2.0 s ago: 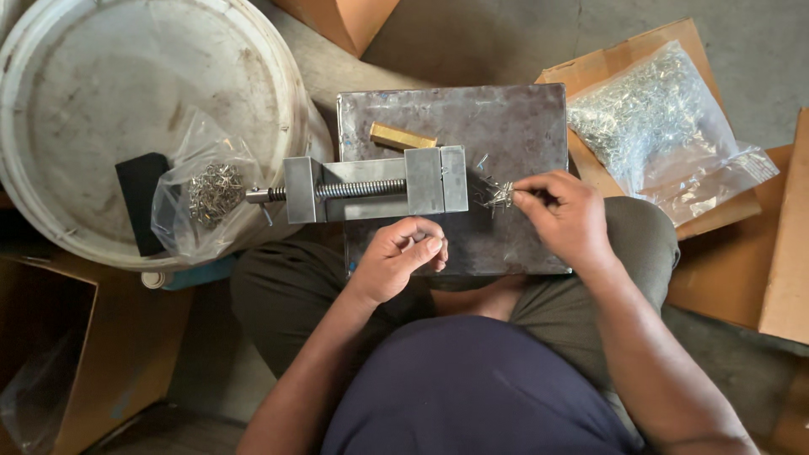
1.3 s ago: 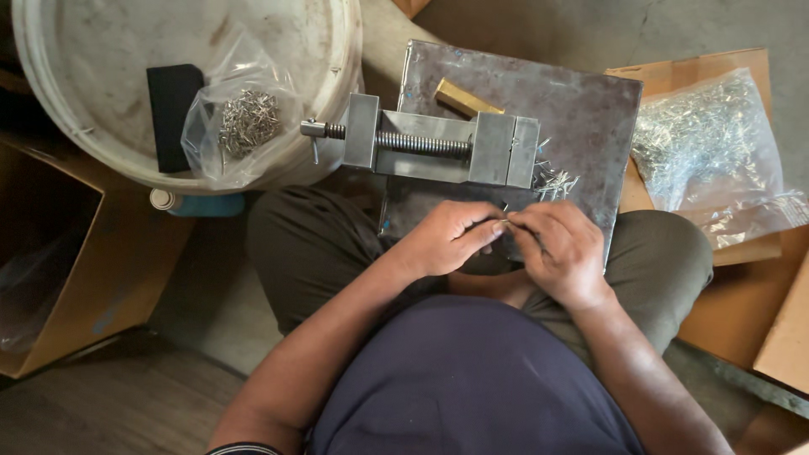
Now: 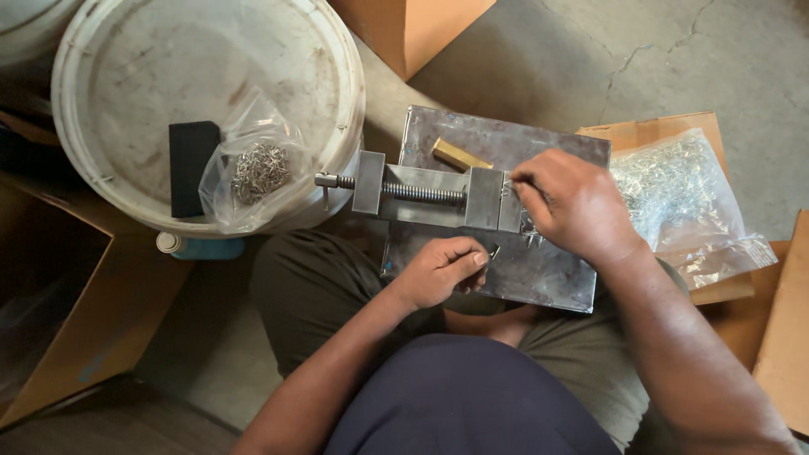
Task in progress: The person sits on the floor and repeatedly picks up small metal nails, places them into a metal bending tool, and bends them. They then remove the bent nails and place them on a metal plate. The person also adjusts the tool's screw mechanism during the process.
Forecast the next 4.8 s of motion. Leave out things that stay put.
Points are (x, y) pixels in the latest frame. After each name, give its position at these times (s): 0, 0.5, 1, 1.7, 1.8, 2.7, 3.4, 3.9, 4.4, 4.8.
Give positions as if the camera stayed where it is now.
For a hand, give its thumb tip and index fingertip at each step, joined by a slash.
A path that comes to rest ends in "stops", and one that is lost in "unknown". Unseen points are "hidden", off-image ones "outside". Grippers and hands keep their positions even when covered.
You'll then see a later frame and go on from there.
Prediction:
small metal nail: hidden (492, 256) hidden hidden hidden hidden (498, 267) (499, 265) (514, 178) (510, 178)
left hand: (482, 256)/(485, 270) (480, 260)/(485, 273) (478, 263)/(484, 270) (480, 262)/(482, 266) (480, 263)/(483, 267) (485, 266)/(488, 273) (494, 283)/(498, 277) (492, 277)/(499, 273) stops
right hand: (518, 186)/(520, 178) (508, 256)/(511, 243) (526, 227)/(528, 220) (537, 170)/(536, 161) (551, 171)/(552, 161) (551, 213)/(556, 210) (507, 266)/(512, 261) (512, 265)/(514, 257) (526, 179)/(526, 172) (519, 181)/(519, 172)

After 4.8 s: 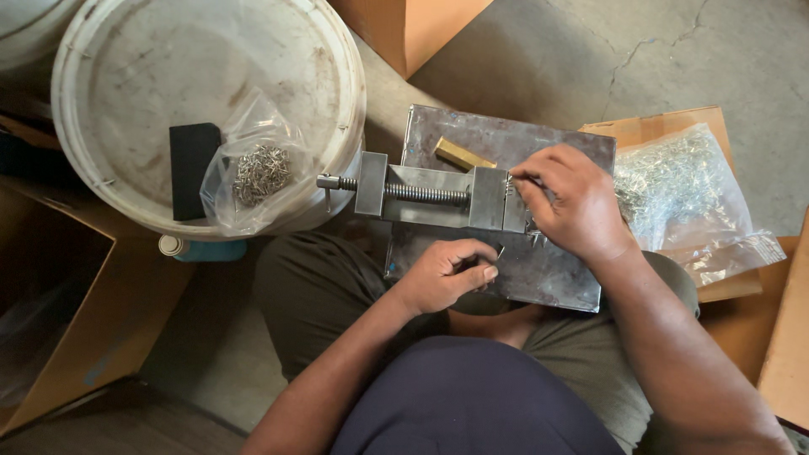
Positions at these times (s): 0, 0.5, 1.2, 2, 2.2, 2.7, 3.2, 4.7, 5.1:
small metal nail: (501, 253) hidden hidden (497, 268) (492, 269) (518, 198) (512, 192) stops
right hand: (520, 181)/(519, 172) (517, 254)/(521, 247) (505, 254)/(520, 255) (504, 263)/(498, 271) (502, 278)/(502, 271) (531, 202)/(534, 195) (523, 193)/(524, 185) stops

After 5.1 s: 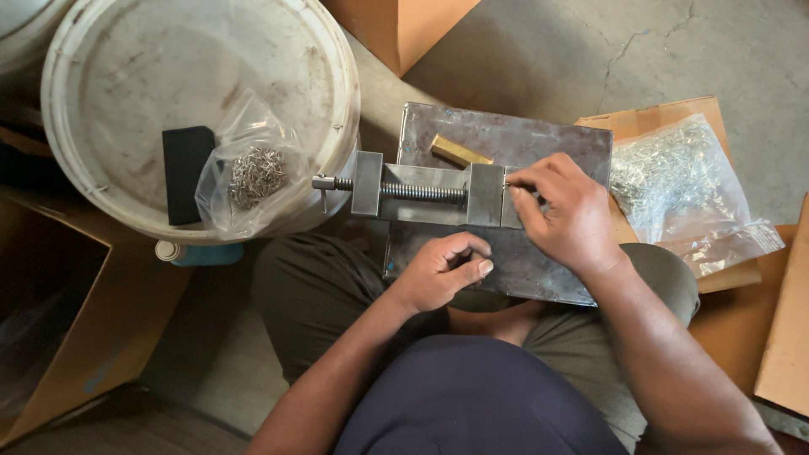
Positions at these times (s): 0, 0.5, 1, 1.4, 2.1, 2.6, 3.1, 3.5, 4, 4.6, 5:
small metal nail: hidden hidden hidden hidden hidden hidden hidden hidden hidden (566, 219) (547, 241)
right hand: (517, 189)/(515, 181) (564, 222)/(563, 210) (553, 222)/(556, 217) (560, 223)/(564, 219) (567, 223)/(569, 211) (552, 232)/(552, 217) (560, 235)/(554, 225) (553, 234)/(555, 224) (549, 235)/(550, 230) (578, 229)/(580, 217) (564, 230)/(568, 226)

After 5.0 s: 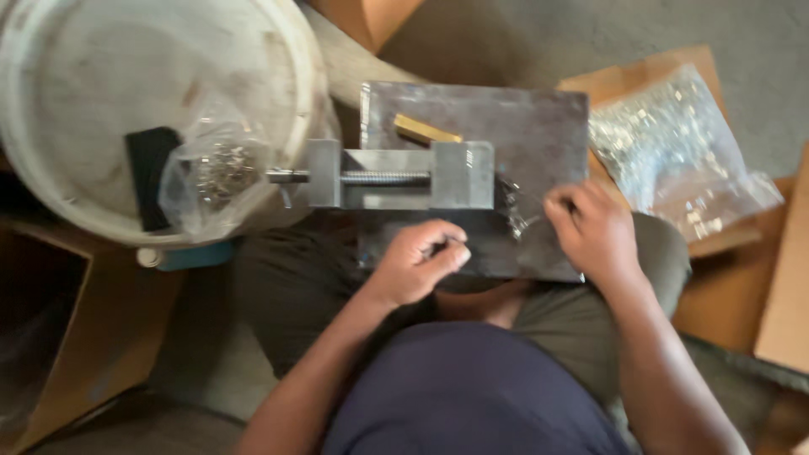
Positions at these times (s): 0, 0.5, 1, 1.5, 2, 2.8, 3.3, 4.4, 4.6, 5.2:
small metal nail: (532, 220) (473, 251) (491, 186) (479, 169) (481, 164) (483, 164) hidden hidden hidden hidden
small metal nail: hidden hidden hidden hidden hidden hidden hidden (534, 228) (526, 232) (497, 244)
left hand: (465, 256)/(466, 243) (469, 258)/(463, 268) (465, 254)/(466, 263) (469, 258)/(469, 261) (472, 263)/(471, 262) (475, 262)/(474, 260) (469, 261)/(468, 258) (468, 256)/(466, 257) (467, 256)/(461, 259) (457, 252)/(455, 255)
right hand: (549, 206)/(553, 202) (481, 261)/(479, 257) (504, 189)/(507, 181) (490, 171)/(489, 162) (489, 167)/(490, 159) (493, 166)/(491, 157) (523, 174)/(521, 163) (540, 229)/(546, 217) (548, 218)/(562, 201) (551, 213)/(561, 212)

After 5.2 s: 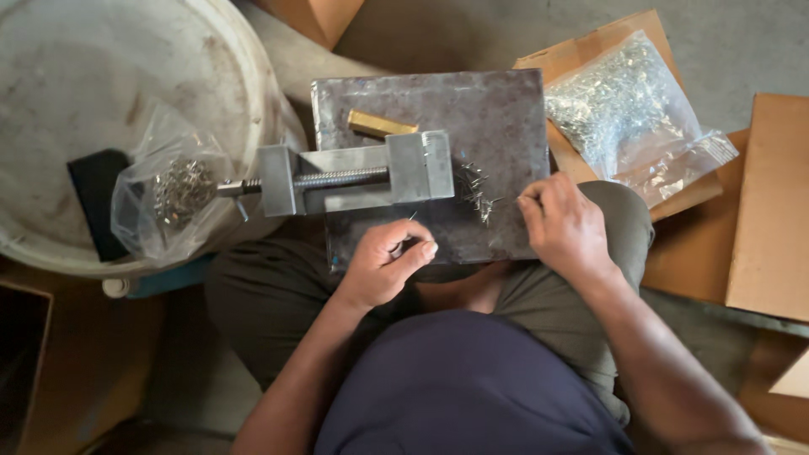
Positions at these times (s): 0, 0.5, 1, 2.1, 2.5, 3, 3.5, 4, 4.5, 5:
small metal nail: (470, 237) (440, 254) (443, 244) (431, 151) hidden hidden hidden hidden hidden hidden
small metal nail: hidden hidden hidden hidden hidden hidden hidden (491, 199) (453, 236) (449, 243)
left hand: (431, 250)/(429, 253) (438, 262)/(441, 265) (434, 251)/(436, 261) (434, 246)/(436, 245) (428, 250)/(427, 250) (435, 247)/(431, 246) (433, 248)/(429, 249) (437, 250)/(434, 248) (449, 271)/(439, 212) (450, 257)/(440, 256)
right hand: (520, 199)/(530, 198) (447, 254)/(452, 250) (451, 252)/(451, 245) (442, 156)/(441, 144) (509, 186)/(507, 176) (484, 223)/(494, 205) (490, 210)/(496, 207) (497, 197)/(505, 195) (461, 233)/(468, 231) (460, 239)/(458, 239)

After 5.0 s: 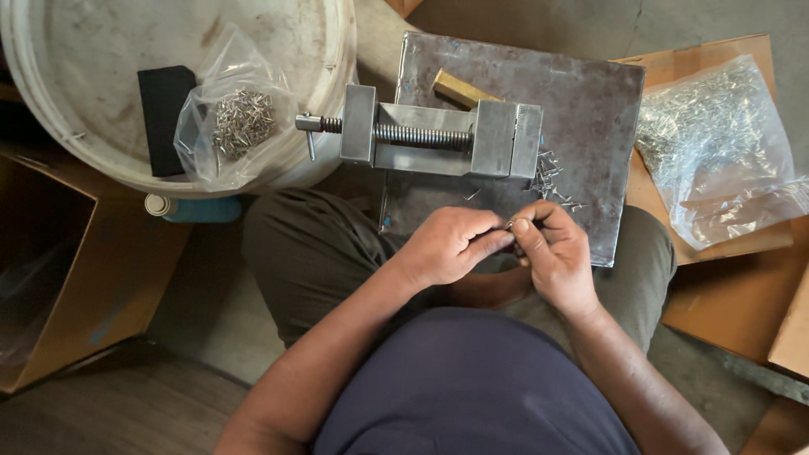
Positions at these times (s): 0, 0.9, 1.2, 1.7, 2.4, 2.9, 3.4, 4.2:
small metal nail: (508, 226) (514, 230) (516, 227) (514, 229) (506, 223) (507, 225) (511, 227) (542, 125)
left hand: (511, 240)/(496, 238) (511, 238)/(502, 244) (511, 234)/(506, 241) (504, 230)/(503, 239) (495, 223)/(500, 235) (496, 223)/(498, 236) (496, 226)/(499, 240) (497, 219)/(498, 235)
right hand: (520, 225)/(516, 225) (525, 233)/(519, 232) (527, 231)/(524, 227) (521, 236)/(525, 230) (516, 228)/(517, 221) (522, 225)/(515, 223) (525, 231)/(527, 225) (551, 129)/(554, 121)

